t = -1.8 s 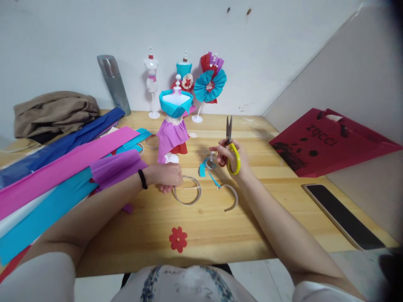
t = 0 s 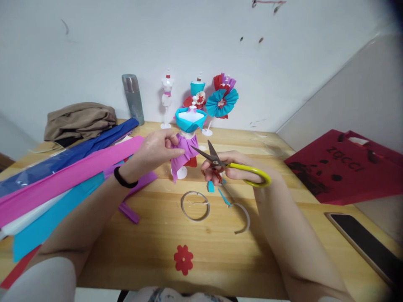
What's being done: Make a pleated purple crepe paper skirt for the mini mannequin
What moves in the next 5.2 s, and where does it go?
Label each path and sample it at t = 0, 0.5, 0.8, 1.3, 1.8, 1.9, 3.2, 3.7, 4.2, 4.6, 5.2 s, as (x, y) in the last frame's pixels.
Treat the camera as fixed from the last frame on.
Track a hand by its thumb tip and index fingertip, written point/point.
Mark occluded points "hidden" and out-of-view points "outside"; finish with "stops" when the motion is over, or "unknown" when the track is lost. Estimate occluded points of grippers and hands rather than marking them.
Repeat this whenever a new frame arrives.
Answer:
scissors with yellow and red handles: (219, 164) (217, 164) (215, 165) (211, 172) (199, 173) (197, 174) (186, 171) stops
short purple crepe paper strip: (176, 163) (175, 161) (167, 163) (165, 159) (167, 154) (166, 155) (165, 154) (174, 156) (174, 157) (170, 157) (165, 155)
left hand: (184, 151)/(176, 147) (184, 151)/(173, 152) (173, 148)/(173, 148) (177, 145)/(170, 149) (178, 142)/(170, 147) (178, 142)/(169, 146) (180, 142)/(172, 141) (183, 135)/(190, 129) (185, 151)/(186, 137) (179, 153)/(171, 149) (175, 150)/(173, 153)
right hand: (229, 176)/(203, 170) (226, 173)/(202, 170) (223, 174)/(201, 171) (216, 179)/(198, 180) (208, 179)/(193, 182) (207, 180)/(192, 183) (192, 168)/(174, 175) (191, 171)/(174, 175) (192, 168)/(178, 174) (192, 168)/(175, 171) (188, 172)/(173, 172)

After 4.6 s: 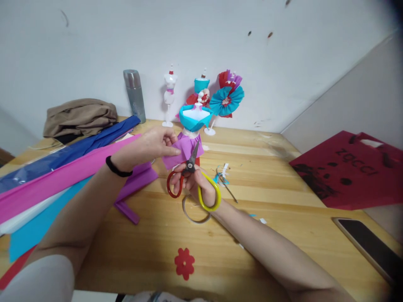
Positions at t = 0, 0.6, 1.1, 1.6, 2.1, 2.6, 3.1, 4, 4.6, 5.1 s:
short purple crepe paper strip: (173, 156) (167, 154) (165, 152) (163, 151) (165, 152) stops
left hand: (182, 153)/(173, 148) (178, 150)/(175, 152) (176, 148)/(174, 152) (175, 148)/(172, 152) (174, 146)/(173, 152) (175, 146)/(175, 152) stops
right hand: (195, 169)/(177, 172) (192, 173)/(175, 172) (191, 174)/(175, 175) (191, 174)/(177, 174) (191, 174)/(179, 177) (186, 173)/(179, 178) (188, 173)/(180, 177) (191, 170)/(179, 174) stops

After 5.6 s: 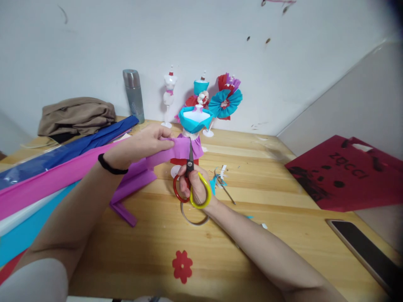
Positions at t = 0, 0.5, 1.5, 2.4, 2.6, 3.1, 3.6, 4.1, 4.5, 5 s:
scissors with yellow and red handles: (190, 169) (192, 170) (194, 171) (206, 217) (225, 209) (218, 170) (193, 171) (193, 177) stops
mini mannequin with teal top and purple and red skirt: (191, 139) (191, 139) (190, 141) (191, 141) (190, 142) (191, 143) (176, 129) (183, 138) (182, 140) (181, 143)
short purple crepe paper strip: (165, 154) (165, 154) (141, 140) hidden hidden hidden (144, 155) hidden hidden hidden
left hand: (176, 147)/(172, 154) (176, 147)/(171, 153) (138, 137)/(139, 137) (193, 136)/(191, 140) (191, 135)/(194, 138) (194, 141)/(194, 137) (176, 123)/(181, 120) (185, 131)/(186, 129) (183, 135)/(183, 130) (181, 137)/(184, 133)
right hand: (192, 169)/(180, 174) (195, 169)/(181, 174) (199, 172)/(182, 175) (208, 231)/(197, 223) (229, 230)/(210, 208) (216, 175)/(214, 172) (197, 178)/(188, 167) (201, 152)/(200, 153) (190, 165)/(198, 156) (187, 162)/(187, 150)

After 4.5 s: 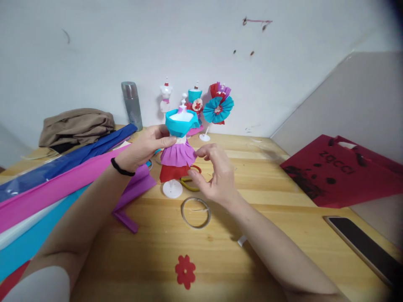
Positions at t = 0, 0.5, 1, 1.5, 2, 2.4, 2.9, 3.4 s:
left hand: (179, 140)/(179, 136) (178, 143)/(181, 138) (179, 145)/(182, 140) (175, 144)/(182, 139) (176, 144)/(181, 138) (179, 145)/(184, 143) (185, 158)/(190, 145) (183, 155)/(188, 146)
right hand: (188, 168)/(195, 160) (184, 166)/(184, 154) (187, 155)/(185, 151) (188, 160)/(183, 148) (189, 153)/(191, 156) (186, 155)/(182, 156) (189, 150)/(188, 158) (190, 151)/(190, 155)

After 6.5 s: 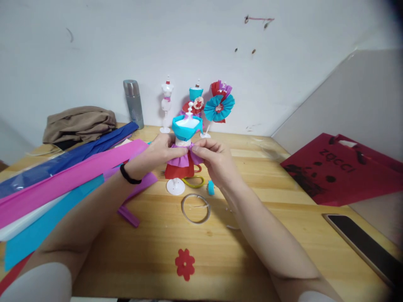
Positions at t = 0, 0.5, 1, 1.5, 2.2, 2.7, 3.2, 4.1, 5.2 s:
left hand: (192, 153)/(190, 148) (191, 156)/(188, 151) (191, 154)/(186, 151) (187, 154)/(187, 148) (187, 154)/(185, 148) (186, 152)/(187, 148) (187, 148)/(186, 147) (180, 149)/(186, 138) (183, 156)/(184, 146)
right hand: (191, 148)/(194, 151) (189, 150)/(191, 153) (188, 153)/(183, 153) (194, 150)/(187, 150) (189, 150)/(184, 157) (187, 152)/(190, 157) (188, 148)/(194, 154) stops

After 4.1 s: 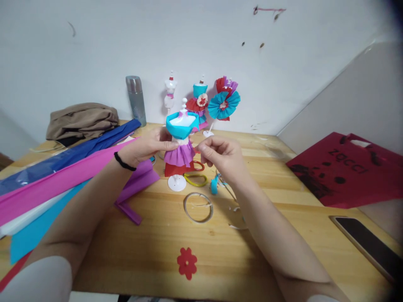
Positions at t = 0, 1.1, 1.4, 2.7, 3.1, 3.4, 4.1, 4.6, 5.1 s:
left hand: (184, 146)/(190, 135) (186, 154)/(188, 143) (188, 153)/(189, 144) (190, 154)/(194, 138) (188, 152)/(190, 140) stops
right hand: (194, 148)/(199, 155) (191, 151)/(197, 155) (194, 150)/(193, 153) (194, 145)/(200, 152) (189, 150)/(197, 153) (191, 150)/(196, 153) (189, 154)/(189, 157) (189, 154)/(192, 161) (190, 152)/(198, 159)

